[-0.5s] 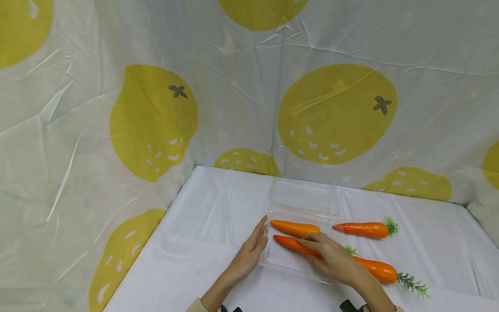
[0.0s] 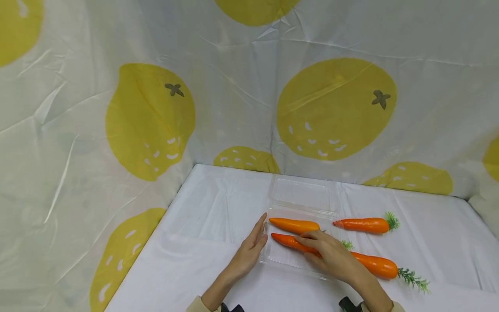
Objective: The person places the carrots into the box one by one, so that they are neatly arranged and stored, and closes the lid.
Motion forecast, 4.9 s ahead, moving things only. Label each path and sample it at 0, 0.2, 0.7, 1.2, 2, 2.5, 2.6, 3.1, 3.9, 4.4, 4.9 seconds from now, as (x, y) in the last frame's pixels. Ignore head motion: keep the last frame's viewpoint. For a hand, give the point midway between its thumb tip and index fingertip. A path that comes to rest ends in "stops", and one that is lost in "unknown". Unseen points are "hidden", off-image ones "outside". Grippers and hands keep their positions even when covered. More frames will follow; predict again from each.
right hand: (294, 248) (295, 248) (297, 248) (296, 248) (293, 246) (300, 241) (302, 241) (307, 239) (309, 246) (312, 241) (321, 239)

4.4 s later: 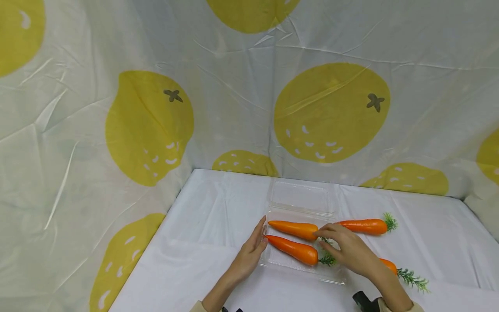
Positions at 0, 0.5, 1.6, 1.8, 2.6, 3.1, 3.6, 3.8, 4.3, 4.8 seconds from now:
red-orange toy carrot: (387, 265) (387, 265) (387, 265) (387, 265) (387, 265) (387, 265) (387, 265) (387, 265) (374, 272) (374, 272)
right hand: (312, 243) (320, 241) (348, 245) (353, 248) (369, 259) (370, 263) (371, 265) (369, 266) stops

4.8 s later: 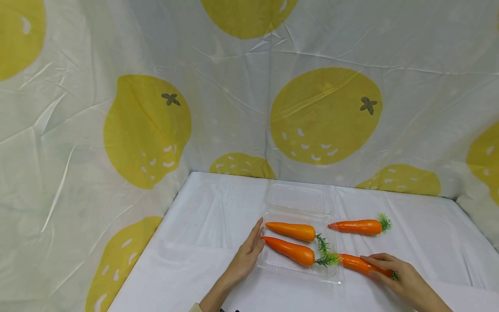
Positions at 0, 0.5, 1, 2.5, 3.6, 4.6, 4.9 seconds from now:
red-orange toy carrot: (366, 266) (365, 267) (365, 266) (365, 266) (366, 264) (371, 255) (372, 251)
right hand: (363, 270) (362, 271) (362, 271) (359, 267) (361, 266) (371, 259) (371, 254)

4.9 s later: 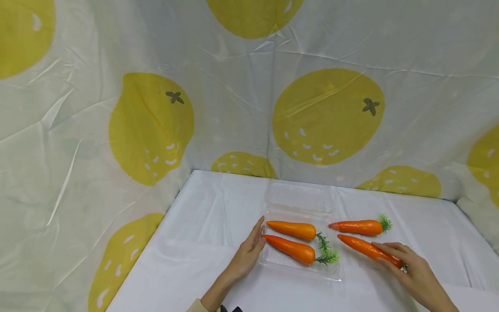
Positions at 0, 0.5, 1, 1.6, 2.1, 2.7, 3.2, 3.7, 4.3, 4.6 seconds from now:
red-orange toy carrot: (372, 250) (372, 244) (374, 241) (358, 240) (353, 241) (350, 243) (347, 242) (344, 241) (339, 241) (338, 240)
right hand: (371, 254) (370, 249) (375, 244) (357, 242) (353, 244) (350, 246) (346, 244) (342, 244) (338, 244) (337, 243)

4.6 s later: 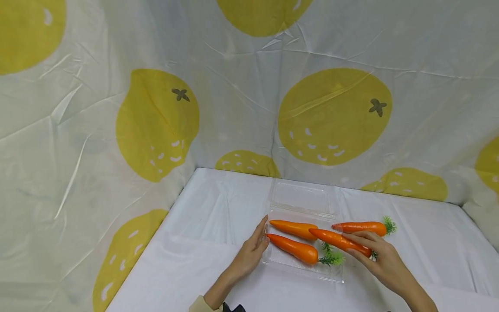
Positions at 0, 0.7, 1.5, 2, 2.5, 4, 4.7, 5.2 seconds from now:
red-orange toy carrot: (342, 242) (343, 241) (336, 237) (328, 234) (320, 233) (308, 241) stops
right hand: (341, 244) (342, 244) (333, 240) (327, 237) (320, 237) (305, 243) stops

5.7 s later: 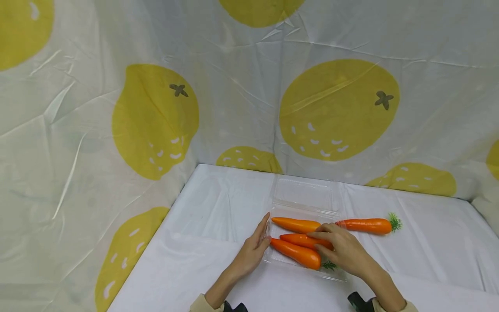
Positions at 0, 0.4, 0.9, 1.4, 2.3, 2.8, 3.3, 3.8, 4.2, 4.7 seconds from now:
right hand: (307, 244) (307, 244) (314, 238) (327, 229) (345, 223) (347, 224) (344, 227) (340, 231) (348, 227) (356, 223)

